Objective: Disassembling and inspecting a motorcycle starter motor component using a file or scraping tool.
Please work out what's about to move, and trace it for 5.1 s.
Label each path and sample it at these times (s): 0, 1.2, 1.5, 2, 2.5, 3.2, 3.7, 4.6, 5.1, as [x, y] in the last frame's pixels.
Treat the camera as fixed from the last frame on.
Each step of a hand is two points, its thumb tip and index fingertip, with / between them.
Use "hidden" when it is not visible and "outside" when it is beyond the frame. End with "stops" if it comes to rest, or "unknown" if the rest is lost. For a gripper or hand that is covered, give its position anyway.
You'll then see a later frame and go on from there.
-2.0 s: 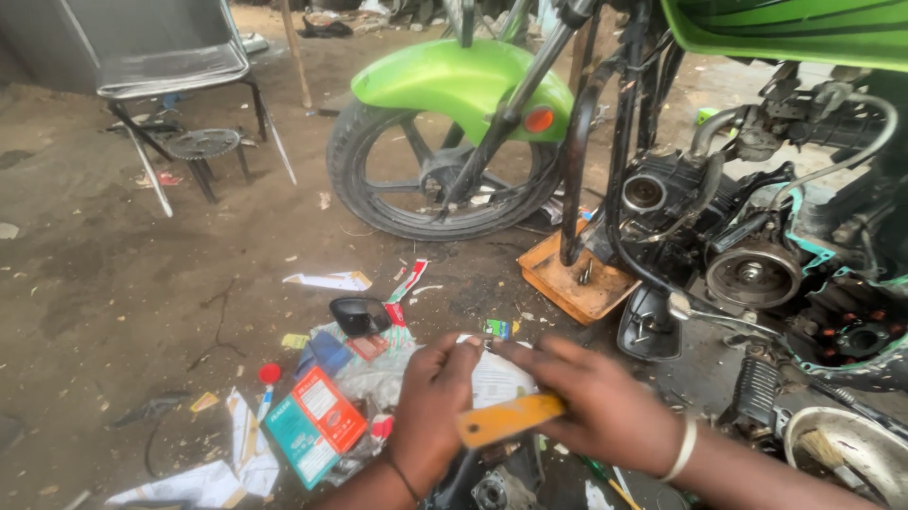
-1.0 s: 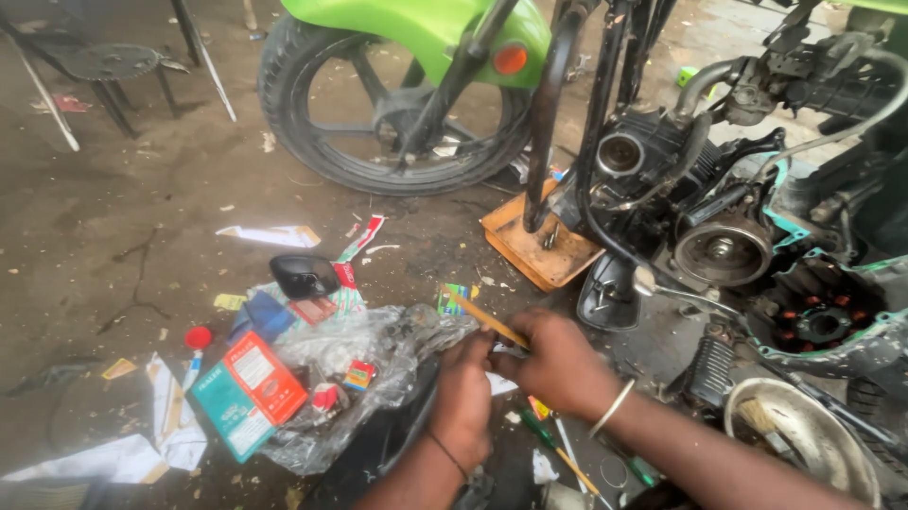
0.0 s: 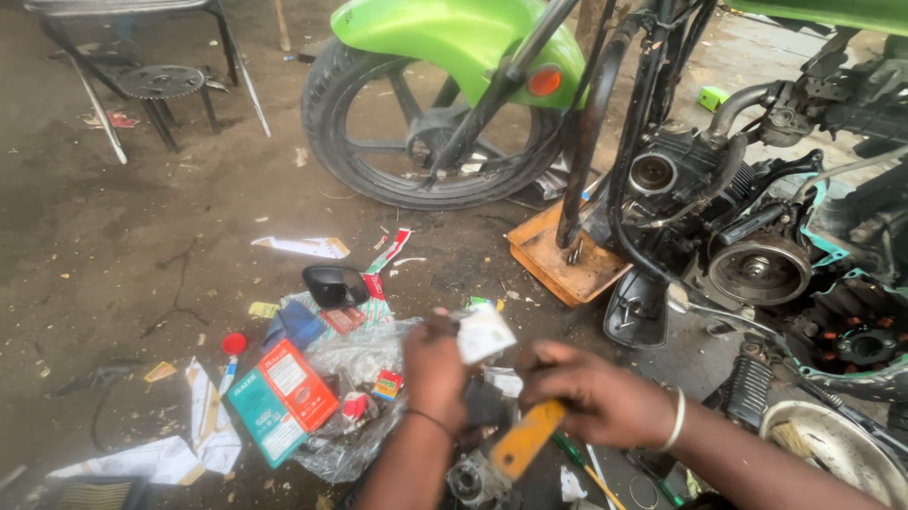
orange-handled scraper: [528, 436] [511, 425] [517, 422] [516, 438] [521, 431] [544, 425] [544, 412] stops
small blister pack of parts: [482, 333] [517, 380] [513, 383] [505, 379] [462, 371] [411, 429] [433, 423] [434, 421] [448, 419]
silver starter motor end housing: [475, 480] [475, 480] [475, 480] [475, 480] [475, 480] [475, 480] [475, 480] [501, 467] [513, 480]
left hand: [449, 314]/[469, 322] [514, 360]/[519, 382] [523, 377]/[534, 380] [498, 362]/[508, 360] [452, 352]/[469, 345] [411, 465]/[411, 448] [431, 472]/[416, 463] [424, 479]/[407, 480] [436, 488]/[446, 470]
right hand: [548, 426]/[524, 409] [561, 422]/[527, 393] [565, 422]/[533, 398] [559, 415]/[533, 397] [559, 413]/[541, 403] [553, 458]/[566, 455] [548, 461]/[567, 438] [516, 477]/[523, 453] [530, 496]/[540, 477]

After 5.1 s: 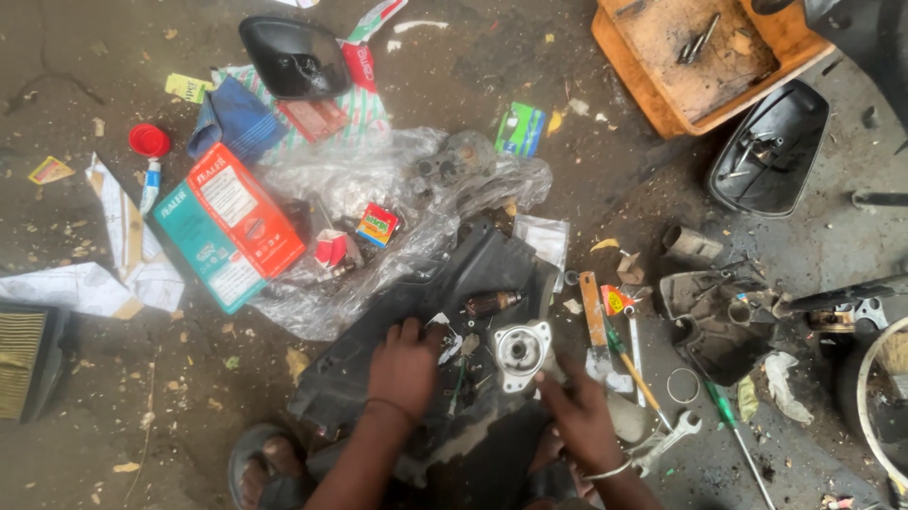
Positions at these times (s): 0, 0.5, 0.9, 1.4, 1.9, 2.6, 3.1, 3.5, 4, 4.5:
small blister pack of parts: [444, 337] [447, 339] [448, 342] [437, 360] stops
silver starter motor end housing: [522, 351] [510, 332] [506, 320] [502, 347] [489, 349] stops
carbon brush with metal terminal strip: hidden hidden hidden [431, 342] [450, 348] [446, 348] [480, 338] [542, 367] [534, 360] hidden
left hand: [426, 352]/[441, 331] [426, 356]/[429, 344] [429, 348]/[429, 337] [434, 348]/[436, 338] [437, 358]/[444, 348] [447, 357]/[449, 338] [417, 364]/[425, 355] [429, 351]/[431, 336] [476, 389]/[456, 383] [460, 396]/[455, 385]
right hand: [540, 378]/[555, 351] [529, 354]/[543, 320] [525, 336]/[545, 317] [527, 360]/[552, 341] [457, 342]/[453, 332] [460, 351]/[459, 345] [490, 339]/[489, 337] [560, 363]/[555, 363] [539, 369]/[527, 368] [541, 366]/[528, 348]

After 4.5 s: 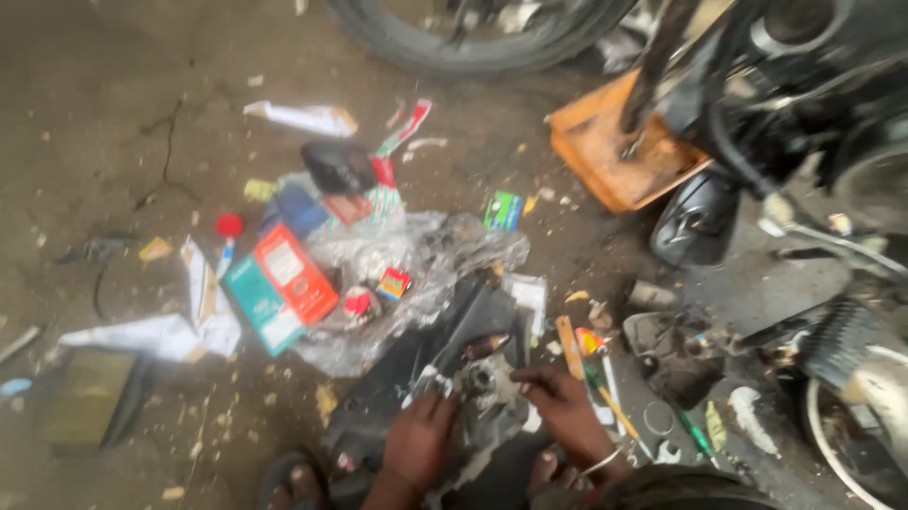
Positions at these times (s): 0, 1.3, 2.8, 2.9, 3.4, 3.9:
black ring-shaped brush holder: hidden [492, 369] [519, 366] [524, 371] [551, 349] [536, 346]
left hand: [460, 425]/[455, 415] [482, 389]/[478, 357] [446, 414]/[443, 395] [450, 419]/[448, 393] [511, 385]/[488, 395] [497, 356]/[518, 331]
right hand: [527, 396]/[515, 382] [509, 372]/[508, 373] [524, 445]/[484, 291] [533, 449]/[491, 289] [559, 418]/[530, 284] [524, 397]/[531, 289]

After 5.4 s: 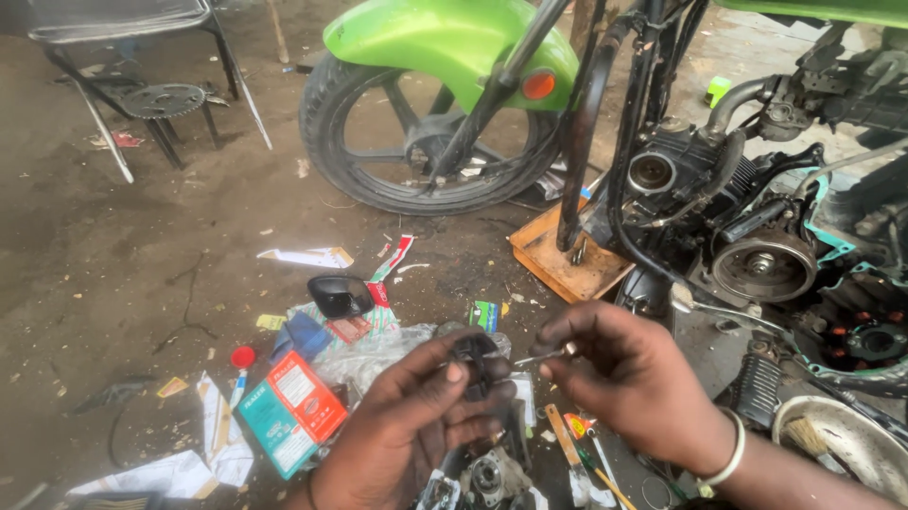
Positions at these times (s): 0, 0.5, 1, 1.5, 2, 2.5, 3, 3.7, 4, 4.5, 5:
black ring-shaped brush holder: [475, 364] [487, 381] [494, 381] [504, 373] [499, 374] [496, 368] [499, 392] [521, 408] [515, 408] [522, 432] [536, 432]
carbon brush with metal terminal strip: [542, 356] [511, 384] [513, 379] [515, 374] hidden hidden hidden hidden hidden hidden hidden
left hand: [453, 372]/[480, 334] [462, 371]/[501, 376] [482, 389]/[508, 370] [496, 402]/[508, 353] [496, 404]/[499, 356] [477, 376]/[486, 359] [487, 380]/[479, 372] [484, 400]/[482, 383] [478, 412]/[476, 397] [486, 433]/[489, 404] [508, 460]/[492, 415]
right hand: [555, 375]/[548, 344] [528, 400]/[532, 382] [523, 390]/[512, 373] [528, 381]/[531, 367] [522, 379]/[533, 363] [519, 377]/[519, 352] [504, 451]/[501, 357] [516, 472]/[508, 367] [511, 475]/[507, 370] [512, 478]/[523, 391] [530, 494]/[552, 381]

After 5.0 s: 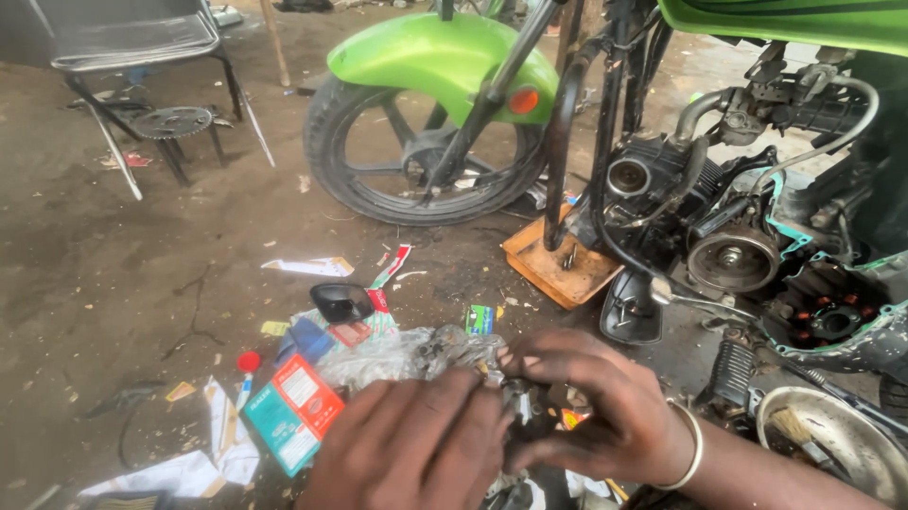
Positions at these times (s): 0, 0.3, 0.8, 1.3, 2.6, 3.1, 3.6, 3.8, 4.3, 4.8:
black ring-shaped brush holder: [522, 409] [524, 418] [526, 412] [532, 419] [509, 408] [489, 384] [596, 317] [568, 337] [531, 361] [534, 365]
carbon brush with metal terminal strip: hidden hidden hidden hidden hidden [522, 363] [568, 327] [544, 344] [509, 358] [510, 358]
left hand: [497, 434]/[480, 391] [491, 427]/[482, 391] [489, 417]/[481, 386] [491, 437]/[491, 398] [488, 395]/[477, 378] [465, 375]/[471, 370] [416, 352]/[399, 398] [422, 349]/[419, 384] [505, 381]/[499, 338] [493, 377]/[489, 349]
right hand: [520, 470]/[535, 363] [519, 486]/[502, 368] [526, 491]/[505, 370] [529, 494]/[512, 371] [501, 470]/[501, 362] [502, 454]/[504, 340] [653, 336]/[563, 297] [618, 349]/[531, 320] [559, 398]/[507, 326] [553, 410]/[514, 334]

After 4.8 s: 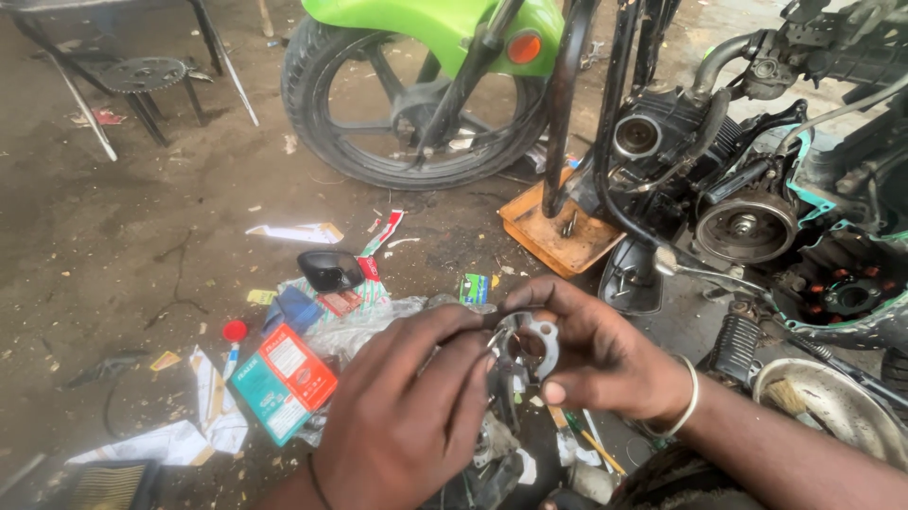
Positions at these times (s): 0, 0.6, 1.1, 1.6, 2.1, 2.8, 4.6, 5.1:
black ring-shaped brush holder: [526, 347] [552, 338] [556, 311] [521, 324] [520, 332] [534, 330] hidden [554, 340]
carbon brush with metal terminal strip: [499, 339] [520, 331] [508, 330] [501, 329] [502, 339] [514, 339] hidden [529, 351]
left hand: [479, 363]/[474, 331] [492, 415]/[506, 353] [467, 401]/[452, 394] [411, 493]/[417, 486] [433, 498]/[434, 479] [429, 485]/[425, 470] outside outside
right hand: [548, 397]/[505, 309] [590, 369]/[518, 303] [567, 360]/[556, 279] [534, 343]/[520, 320] [532, 348]/[517, 327] [548, 349]/[542, 331] unknown

